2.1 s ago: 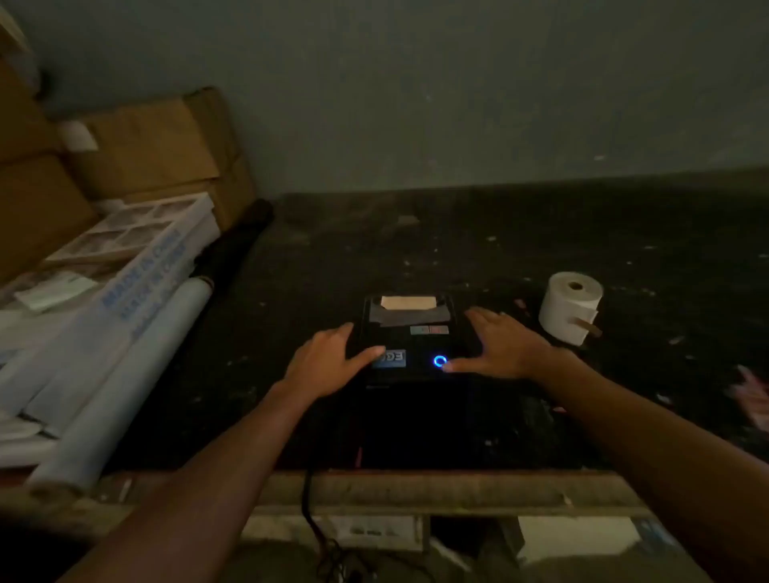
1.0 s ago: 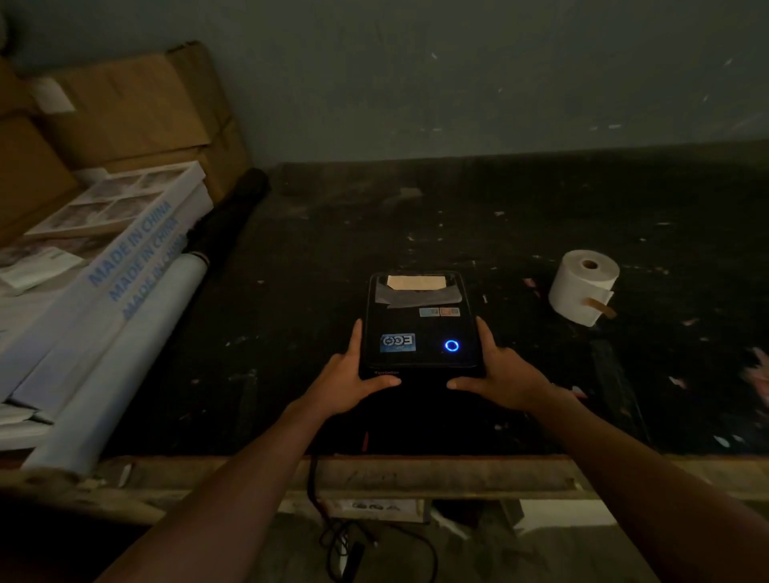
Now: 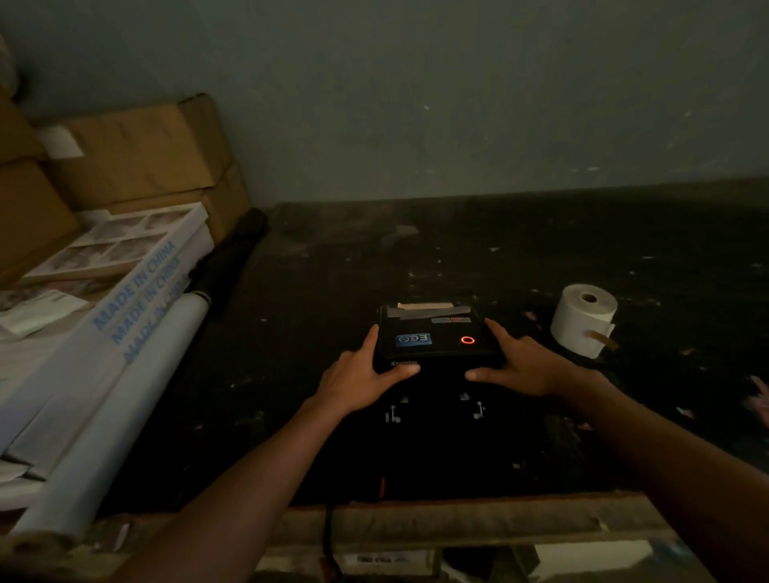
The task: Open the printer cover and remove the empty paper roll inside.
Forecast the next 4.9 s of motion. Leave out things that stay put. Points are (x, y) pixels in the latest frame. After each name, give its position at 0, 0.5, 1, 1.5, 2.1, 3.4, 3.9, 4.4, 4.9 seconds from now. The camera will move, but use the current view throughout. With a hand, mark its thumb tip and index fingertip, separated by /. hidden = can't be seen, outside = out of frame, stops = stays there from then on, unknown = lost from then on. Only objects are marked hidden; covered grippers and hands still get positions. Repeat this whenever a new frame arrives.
black label printer with hinged cover: (434, 337) (432, 306) (426, 282) stops
empty brown cardboard core: hidden (429, 351) (429, 351) (429, 351) (429, 351) (465, 343) (540, 363) (556, 368) (561, 382)
black plastic roll spindle: hidden hidden hidden hidden hidden (499, 339) (578, 356) (586, 361) (530, 386)
black plastic spindle end disc: hidden hidden hidden hidden hidden (429, 339) (500, 359) (520, 372) (499, 383)
left hand: (419, 360)/(379, 322) (410, 278)/(381, 255) (407, 236)/(386, 227) (401, 230)/(379, 227) (415, 352)/(396, 331) (435, 338)/(426, 308) (505, 350)/(497, 324) (526, 356)/(491, 343) (515, 379)/(488, 364)
right hand: (465, 370)/(486, 317) (458, 288)/(477, 258) (452, 232)/(459, 223) (460, 226)/(465, 228) (453, 359)/(471, 335) (497, 336)/(495, 308) (581, 350)/(581, 324) (586, 352)/(580, 344) (590, 364)/(583, 358)

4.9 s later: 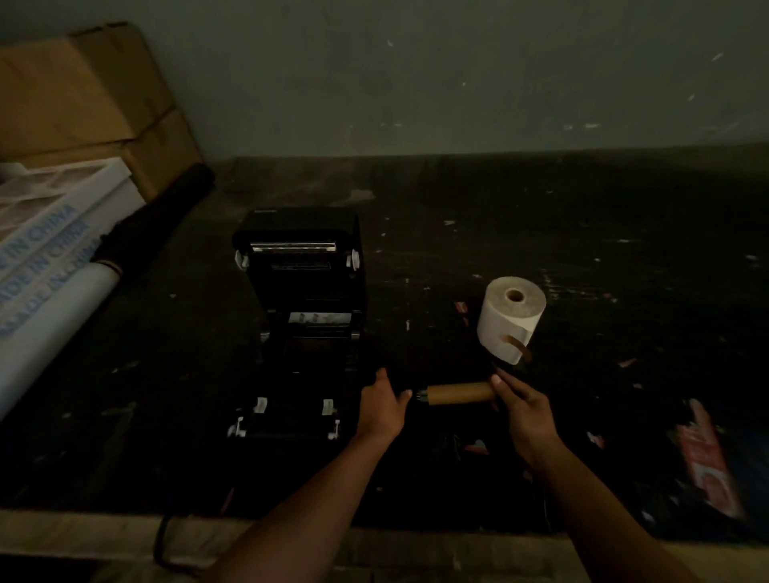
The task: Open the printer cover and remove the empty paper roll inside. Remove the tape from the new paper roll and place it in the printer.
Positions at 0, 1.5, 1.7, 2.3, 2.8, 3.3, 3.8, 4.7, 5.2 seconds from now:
empty brown cardboard core: (460, 393) (442, 384) (445, 393) (453, 393) (446, 391) stops
white label paper roll: (511, 317) (511, 317) (511, 317) (511, 317) (507, 320) (506, 300) (487, 305) (467, 338) (465, 346)
strip of brown tape: (519, 347) (519, 347) (519, 347) (519, 347) (518, 331) (516, 316) (500, 309) (550, 310) (559, 371)
black plastic roll spindle: (423, 396) (551, 402) (530, 394) hidden hidden hidden hidden hidden hidden
black plastic spindle end disc: (392, 389) hidden hidden hidden (473, 320) (461, 304) (450, 306) (425, 338) hidden
left hand: (408, 387)/(386, 366) (421, 384)/(404, 368) (426, 392)/(404, 370) (444, 399)/(421, 356) (484, 340)/(460, 300) (493, 298)/(447, 285) (489, 297)/(466, 281) (464, 332)/(424, 302) (465, 339)/(423, 312)
right hand: (492, 377)/(491, 367) (563, 381)/(557, 377) (553, 397)/(548, 394) (542, 386)/(547, 374) (499, 330)/(506, 293) (514, 284)/(518, 286) (503, 283)/(502, 296) (548, 312)/(541, 308) (553, 392)/(545, 380)

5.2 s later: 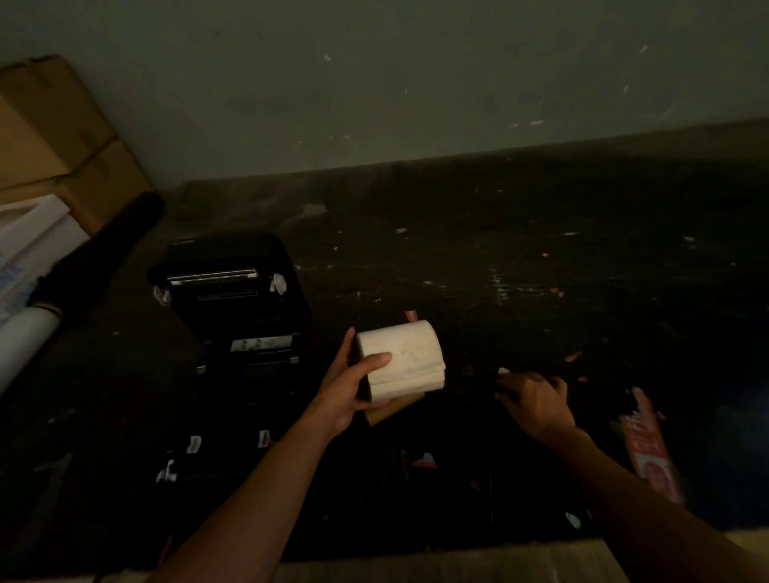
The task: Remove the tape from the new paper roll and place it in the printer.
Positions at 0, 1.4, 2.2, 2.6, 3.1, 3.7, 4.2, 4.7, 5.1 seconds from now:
white label paper roll: (401, 359) (389, 374) (375, 371) (389, 353) (392, 346) (375, 346) (372, 350) (381, 347) (394, 347)
strip of brown tape: (503, 373) (500, 383) (499, 388) (498, 390) (498, 390) (498, 390) hidden hidden hidden
black plastic roll spindle: hidden hidden (471, 383) (487, 338) (496, 334) (475, 334) (469, 327) (430, 338) (416, 341)
left hand: (392, 355)/(361, 327) (383, 361)/(354, 328) (369, 361)/(341, 324) (380, 344)/(356, 305) (379, 337)/(362, 297) (361, 338)/(351, 302) (355, 340)/(348, 303) (370, 341)/(358, 299) (382, 343)/(368, 295)
right hand: (500, 395)/(493, 383) (482, 404)/(501, 380) (489, 381)/(514, 343) (520, 334)/(558, 295) (527, 334)/(564, 294) (509, 334)/(541, 295) (463, 337)/(496, 294) (419, 329)/(432, 304) (394, 340)/(431, 292)

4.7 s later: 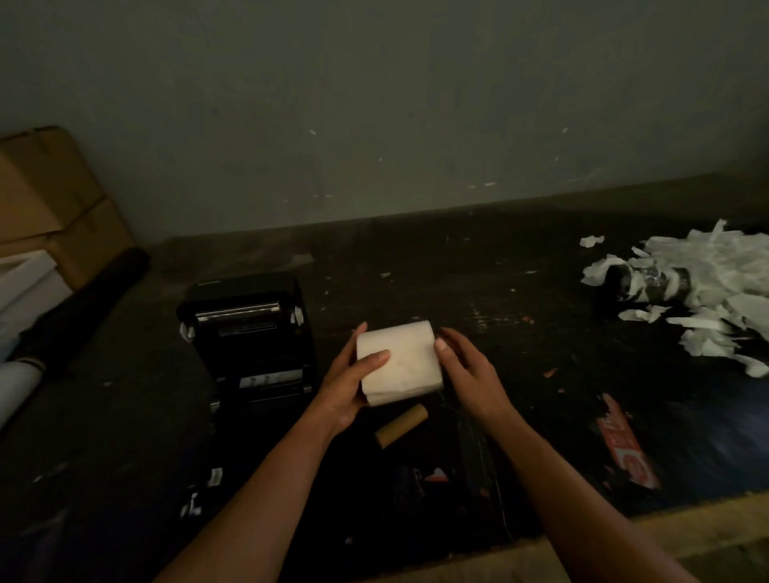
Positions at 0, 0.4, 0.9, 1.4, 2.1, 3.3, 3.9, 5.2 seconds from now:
white label paper roll: (399, 362) (410, 360) (422, 367) (442, 361) (445, 385) (439, 373) (419, 372) (230, 391)
black plastic roll spindle: (440, 351) (427, 355) (412, 359) (397, 363) (402, 381) (392, 366) (372, 371) (273, 378)
black plastic spindle end disc: hidden hidden hidden (387, 374) (368, 444) (383, 376) (369, 374) hidden
left hand: (392, 354)/(372, 324) (404, 355)/(381, 320) (417, 363)/(390, 323) (401, 334)/(376, 320) (360, 460)/(351, 419) (383, 376)/(371, 334) (371, 371)/(368, 339) (202, 387)/(182, 356)
right hand: (433, 341)/(437, 324) (414, 351)/(434, 315) (423, 360)/(440, 320) (452, 356)/(457, 327) (451, 376)/(458, 357) (445, 367)/(455, 335) (420, 372)/(448, 326) (263, 363)/(267, 344)

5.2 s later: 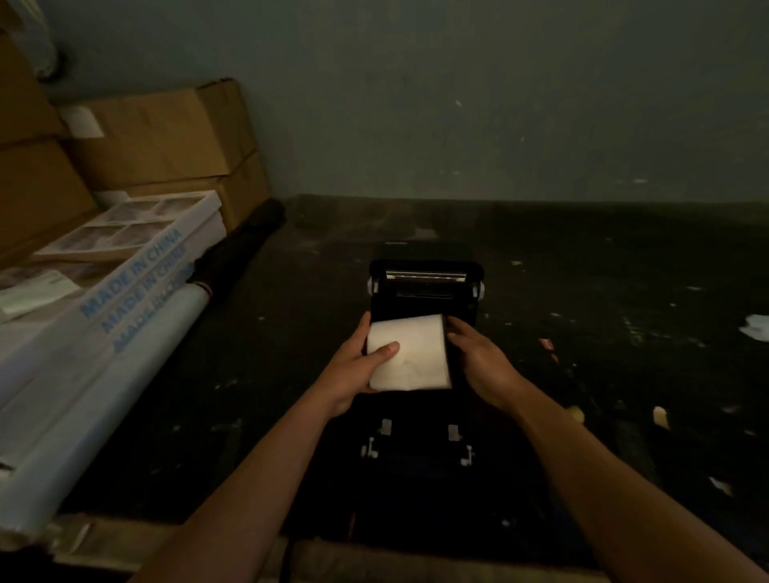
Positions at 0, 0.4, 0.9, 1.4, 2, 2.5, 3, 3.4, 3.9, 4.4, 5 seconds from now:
white label paper roll: (410, 352) (414, 354) (420, 358) (426, 369) (427, 378) (424, 381) stops
black plastic roll spindle: (451, 349) (455, 351) (465, 359) (468, 368) (468, 377) (465, 376) (466, 384) hidden hidden hidden hidden
left hand: (396, 344)/(367, 310) (399, 345)/(373, 313) (411, 346)/(383, 312) (417, 357)/(388, 319) (419, 366)/(387, 331) (413, 371)/(379, 334) (397, 405)/(380, 351) (391, 408)/(390, 349) (400, 411)/(386, 335) stops
right hand: (445, 332)/(440, 314) (451, 330)/(452, 343) (460, 369)/(452, 359) (471, 376)/(463, 373) (469, 382)/(460, 372) (467, 371)/(465, 365) (453, 413)/(467, 380) (451, 418)/(466, 385) (450, 415)/(463, 383) (449, 419)/(460, 393) (441, 423)/(440, 379)

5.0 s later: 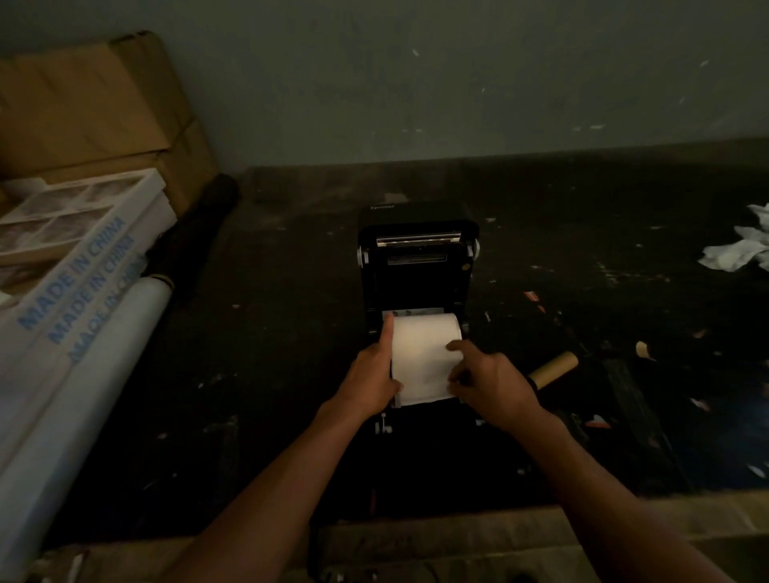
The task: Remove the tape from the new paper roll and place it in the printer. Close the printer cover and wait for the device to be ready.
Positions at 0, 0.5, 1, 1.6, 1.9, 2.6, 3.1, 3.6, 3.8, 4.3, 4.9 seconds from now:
left hand: (403, 385)/(388, 308) (413, 391)/(398, 327) (409, 397)/(425, 346) (407, 400)/(426, 348) (410, 413)/(417, 350) (416, 435)/(411, 382) (422, 464)/(414, 409) (423, 483)/(415, 439) (428, 485)/(414, 426) (367, 212)/(328, 188) (397, 214)/(363, 204)
right hand: (451, 386)/(444, 343) (444, 393)/(434, 361) (448, 400)/(439, 365) (451, 401)/(443, 371) (458, 415)/(453, 362) (463, 437)/(467, 376) (470, 463)/(474, 400) (475, 483)/(472, 418) (473, 484)/(470, 418) (465, 232)/(484, 197) (441, 215)/(468, 199)

